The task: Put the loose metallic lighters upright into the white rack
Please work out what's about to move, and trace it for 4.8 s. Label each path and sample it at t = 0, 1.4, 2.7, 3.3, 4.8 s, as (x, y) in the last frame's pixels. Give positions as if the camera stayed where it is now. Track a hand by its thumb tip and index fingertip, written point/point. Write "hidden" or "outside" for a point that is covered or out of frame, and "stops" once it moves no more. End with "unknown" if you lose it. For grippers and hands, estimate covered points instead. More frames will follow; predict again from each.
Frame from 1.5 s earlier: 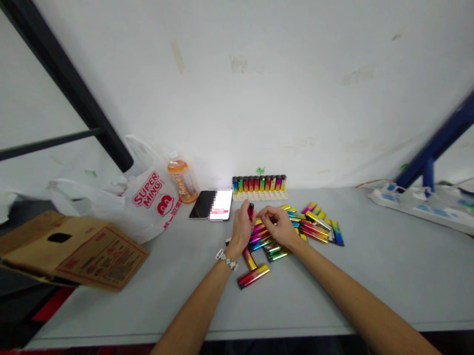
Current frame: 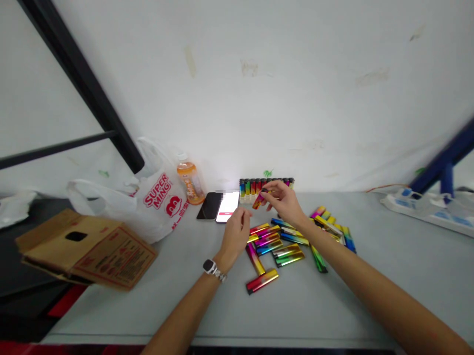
magenta and gold metallic lighter: (258, 200) (243, 191) stops
red and gold metallic lighter: (259, 228) (256, 229) (258, 209) (263, 215) (262, 214)
left hand: (249, 212)/(253, 216) (244, 217)/(247, 218) (266, 205)/(264, 210) (260, 203)/(268, 222) (260, 207)/(264, 219)
right hand: (262, 194)/(264, 189) (265, 228)/(258, 226) (275, 206)/(276, 212) (272, 213)/(272, 219) (270, 215)/(270, 220)

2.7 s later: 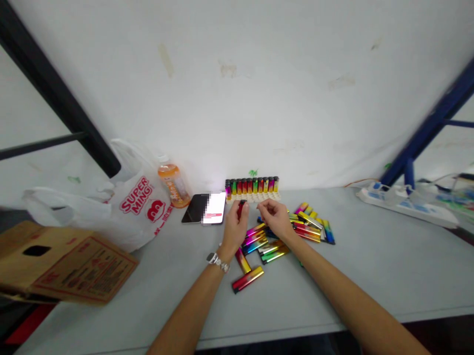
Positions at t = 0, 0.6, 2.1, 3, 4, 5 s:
red and gold metallic lighter: (241, 209) (246, 215) (245, 214) (243, 217) (224, 195) (224, 195)
left hand: (248, 204)/(248, 210) (243, 203)/(251, 221) (243, 207)/(248, 219) (233, 203)/(247, 219) (232, 216)/(229, 231) (234, 217)/(231, 232)
right hand: (258, 205)/(259, 211) (256, 212)/(256, 218) (254, 214)/(254, 219) (248, 218)/(245, 212) (225, 192)/(222, 191) (230, 197)/(224, 189)

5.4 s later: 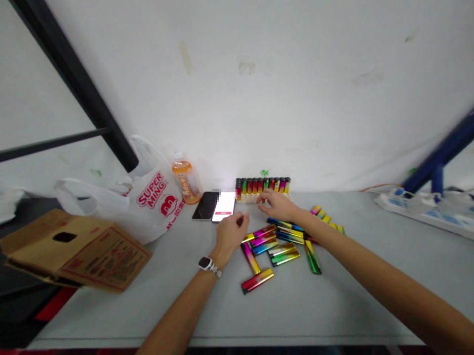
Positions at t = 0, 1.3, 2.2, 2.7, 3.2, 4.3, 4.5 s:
blue and gold metallic lighter: (276, 222) (262, 210) (262, 211) (260, 210) (260, 211) (260, 216) (258, 206)
left hand: (249, 214)/(245, 228) (259, 198)/(266, 215) (258, 202)/(263, 219) (254, 198)/(262, 218) (258, 200)/(262, 219) (246, 200)/(265, 221) unknown
right hand: (260, 207)/(258, 204) (267, 213)/(266, 209) (271, 213)/(271, 224) (270, 214)/(272, 225) (270, 215)/(273, 227) (263, 212)/(263, 211) (260, 200)/(261, 198)

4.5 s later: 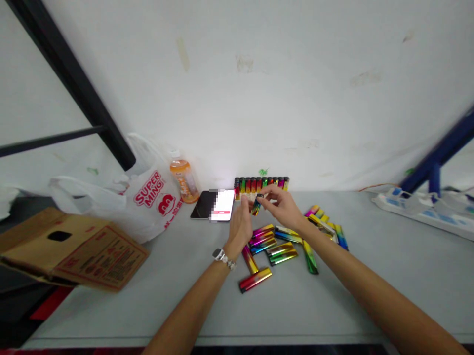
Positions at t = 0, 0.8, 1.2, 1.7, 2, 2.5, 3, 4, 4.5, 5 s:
blue and gold metallic lighter: (256, 205) (241, 190) stops
magenta and gold metallic lighter: (263, 230) (263, 230) (263, 230) (261, 231) (259, 218) (260, 206) (250, 203) (257, 214) stops
right hand: (258, 199)/(259, 197) (242, 185)/(239, 184) (247, 192)/(240, 180) (268, 232)/(264, 227) (268, 223)/(264, 220) (265, 210)/(265, 213) (269, 210)/(267, 209) (269, 215)/(266, 217) (268, 215)/(267, 220) (267, 217)/(268, 222)

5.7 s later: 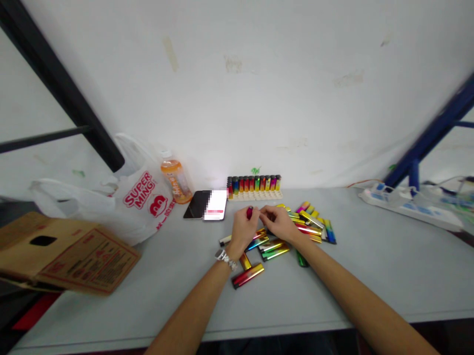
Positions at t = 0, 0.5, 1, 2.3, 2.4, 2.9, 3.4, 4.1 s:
magenta and gold metallic lighter: (250, 212) (252, 215) (250, 215) (236, 187) stops
gold metallic lighter with pale edge: (230, 240) hidden hidden hidden hidden hidden (231, 237) (233, 215)
left hand: (257, 207)/(255, 220) (246, 202)/(252, 226) (237, 196)/(248, 212) (240, 211)/(236, 228) (240, 211)/(235, 228) (240, 211)/(238, 228) (266, 232)/(261, 221) (265, 208)/(267, 208)
right hand: (259, 216)/(259, 221) (256, 219)/(251, 207) (250, 217)/(251, 214) (235, 188)/(235, 188) (234, 188)/(233, 186) (236, 193)/(234, 180) (266, 205)/(267, 193) (268, 204)/(266, 201)

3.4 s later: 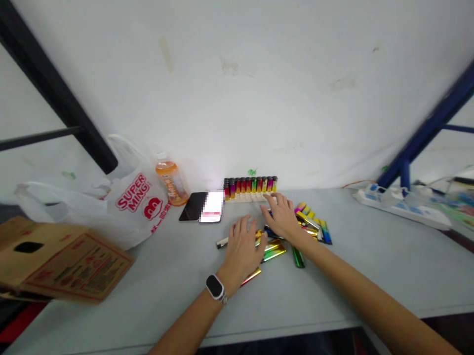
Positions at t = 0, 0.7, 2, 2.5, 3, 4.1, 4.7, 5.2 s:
blue and gold metallic lighter: hidden hidden hidden (241, 200) hidden (244, 216) stops
gold metallic lighter with pale edge: (227, 241) (228, 217) stops
green and gold metallic lighter: (297, 254) (295, 250) (286, 235) stops
left hand: (263, 234)/(258, 223) (261, 210)/(263, 210) (238, 210)/(241, 213) (244, 209)/(242, 205) unknown
right hand: (263, 207)/(264, 195) (265, 206)/(263, 203) (246, 208)/(250, 204) (244, 200)/(248, 202) (262, 202)/(260, 208) (260, 207)/(258, 217) stops

